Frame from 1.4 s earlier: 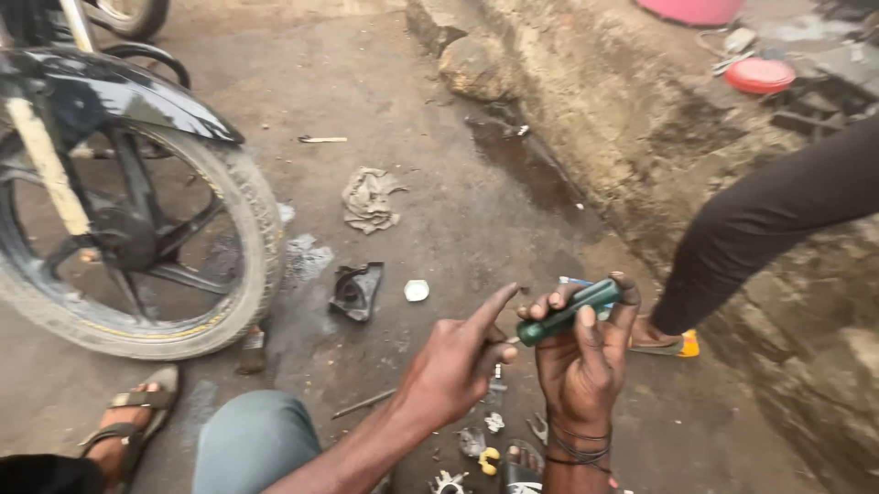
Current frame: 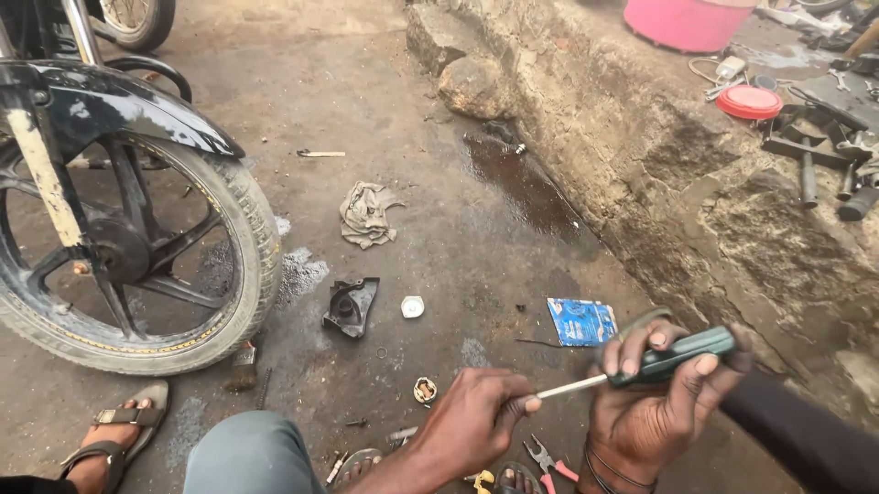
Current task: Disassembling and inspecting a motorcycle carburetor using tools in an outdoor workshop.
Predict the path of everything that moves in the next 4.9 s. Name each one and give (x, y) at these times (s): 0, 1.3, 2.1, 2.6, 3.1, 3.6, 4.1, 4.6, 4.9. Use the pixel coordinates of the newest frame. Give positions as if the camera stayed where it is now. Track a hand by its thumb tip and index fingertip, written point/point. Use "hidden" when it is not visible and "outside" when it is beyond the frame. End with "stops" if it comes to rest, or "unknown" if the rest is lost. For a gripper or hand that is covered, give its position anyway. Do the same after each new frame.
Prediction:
long green-handled screwdriver: (604, 379) (560, 360) outside outside (483, 493) (537, 341) (586, 358) (579, 364) (535, 377)
gray metal carburetor: outside outside outside outside outside (498, 343) (531, 335) (518, 320) (506, 344)
left hand: (534, 400)/(527, 403) (514, 385)/(505, 365) (523, 367)/(509, 328) (519, 374)/(512, 336) (497, 358)/(487, 329) (524, 377)/(498, 307) (535, 401)/(507, 273) (541, 372)/(478, 277) (510, 335)/(487, 311)
right hand: (712, 362)/(737, 336) (576, 338)/(585, 306) (454, 485)/(465, 457) outside/(449, 461) (430, 480)/(450, 457) (516, 345)/(520, 342) (564, 333)/(564, 329) (547, 343)/(563, 330) (511, 363)/(527, 354)

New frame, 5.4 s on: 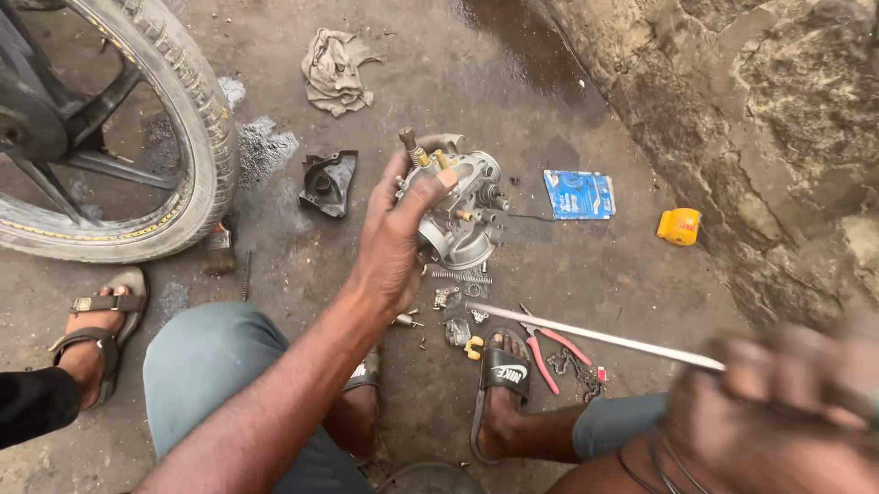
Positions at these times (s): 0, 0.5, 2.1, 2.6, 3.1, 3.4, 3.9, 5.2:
long green-handled screwdriver: (694, 360) (758, 366) hidden hidden (770, 380) (766, 403) (759, 413) (774, 382)
gray metal carburetor: (450, 203) (476, 201) (493, 221) (493, 222) (502, 241) (494, 243) (487, 251) (491, 250)
left hand: (443, 181)/(437, 137) (499, 248)/(480, 155) (489, 280)/(509, 173) (494, 287)/(514, 179) (516, 296)/(516, 200) (509, 293)/(503, 209) (499, 293)/(499, 216) (488, 300)/(489, 207)
right hand: outside/(858, 403) outside unknown

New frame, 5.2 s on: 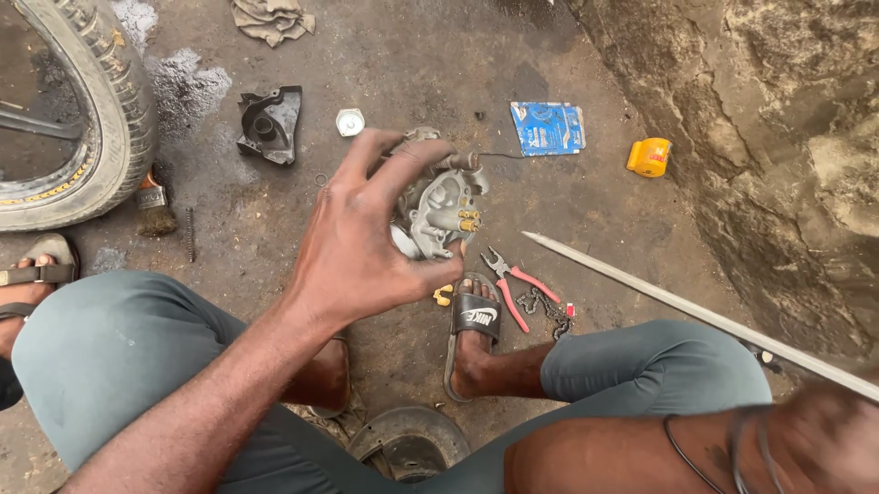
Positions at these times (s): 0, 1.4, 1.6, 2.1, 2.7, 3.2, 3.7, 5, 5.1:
long green-handled screwdriver: (762, 342) (533, 267) (531, 257) (526, 261) (522, 266) (524, 260) (525, 250) (520, 256) (517, 255)
gray metal carburetor: (439, 202) (391, 182) (390, 181) (387, 180) (389, 180) (382, 172) (388, 176) stops
left hand: (447, 260)/(443, 153) (465, 231)/(393, 128) (461, 237)/(393, 117) (460, 235)/(388, 116) (461, 238)/(394, 117) (456, 225)/(382, 113) (463, 231)/(389, 114) stops
right hand: (766, 250)/(766, 263) (470, 231)/(500, 202) (467, 226)/(502, 208) (461, 221)/(483, 207) (455, 223)/(473, 191) (451, 217)/(470, 188) (450, 224)/(482, 183) (454, 215)/(466, 189) (451, 221)/(476, 176)

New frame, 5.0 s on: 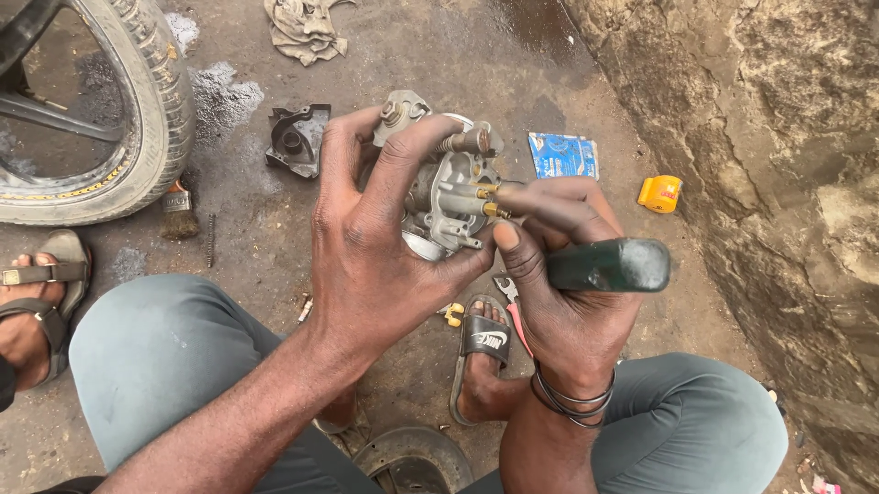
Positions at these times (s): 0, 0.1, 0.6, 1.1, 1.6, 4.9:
long green-handled screwdriver: (560, 269) (555, 269) (579, 226) (442, 340) (453, 344) hidden
gray metal carburetor: (438, 185) (443, 187) (442, 188) (437, 167) (451, 184) (455, 199)
left hand: (495, 237)/(453, 125) (502, 239)/(453, 126) (478, 231)/(438, 122) (467, 205)/(416, 107) (467, 229)/(424, 132) (497, 267)/(492, 179)
right hand: (499, 227)/(512, 203) (493, 232)/(520, 192) (554, 178)/(563, 180) (424, 277)/(455, 255) (438, 279)/(447, 267) unknown

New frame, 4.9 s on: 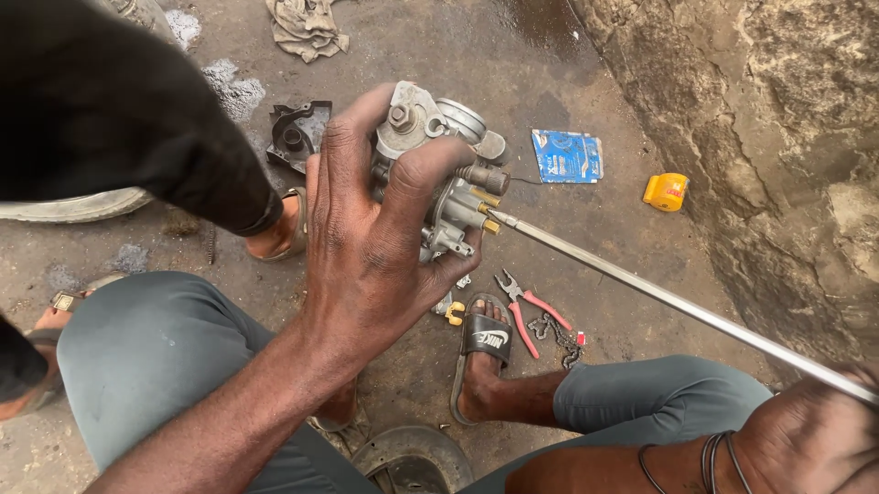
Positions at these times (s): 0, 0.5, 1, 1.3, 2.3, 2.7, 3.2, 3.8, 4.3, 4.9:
long green-handled screwdriver: hidden hidden (726, 372) (740, 384) (771, 305) (787, 260) (715, 309) (707, 308) (708, 318) (705, 316)
gray metal carburetor: (439, 178) (440, 187) (443, 189) (475, 237) (464, 232) (459, 254) stops
left hand: (484, 251)/(474, 155) (486, 240)/(460, 152) (478, 245)/(463, 146) (471, 309)/(509, 215) (483, 286)/(457, 182) (475, 307)/(450, 197) (479, 306)/(459, 203) (479, 299)/(463, 203) (482, 301)/(466, 204) (482, 306)/(465, 206)

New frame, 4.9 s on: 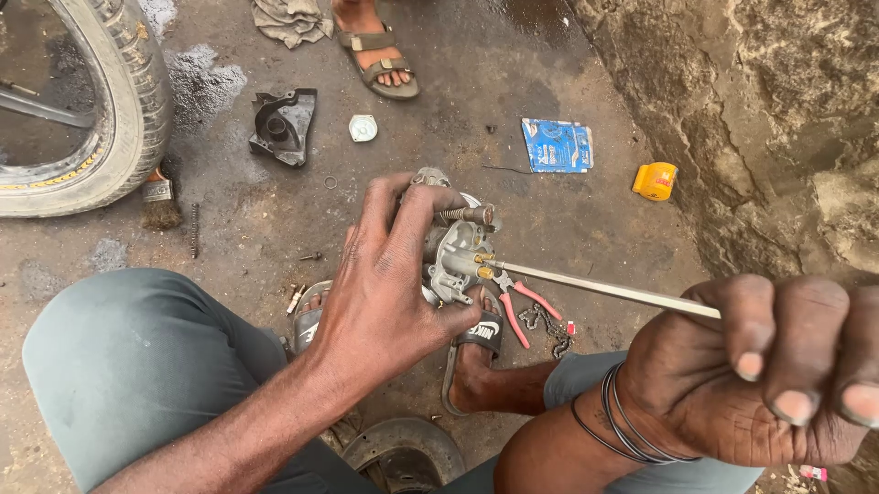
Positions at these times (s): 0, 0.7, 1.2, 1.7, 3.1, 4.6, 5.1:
long green-handled screwdriver: (700, 310) (708, 331) (712, 327) (703, 321) (721, 341) (654, 342) (539, 229)
gray metal carburetor: (453, 247) (464, 259) (467, 260) (467, 260) (461, 254) (431, 215) (399, 242)
left hand: (474, 304)/(454, 202) (477, 315)/(466, 212) (479, 320)/(470, 216) (477, 327)/(471, 214) (477, 310)/(466, 207) (449, 273)/(432, 164) (423, 314)/(410, 173)
right hand: outside/(838, 411) outside/(846, 413) outside/(854, 400) outside/(840, 395) outside/(878, 438) (706, 288)/(708, 272) (455, 226)/(458, 200)

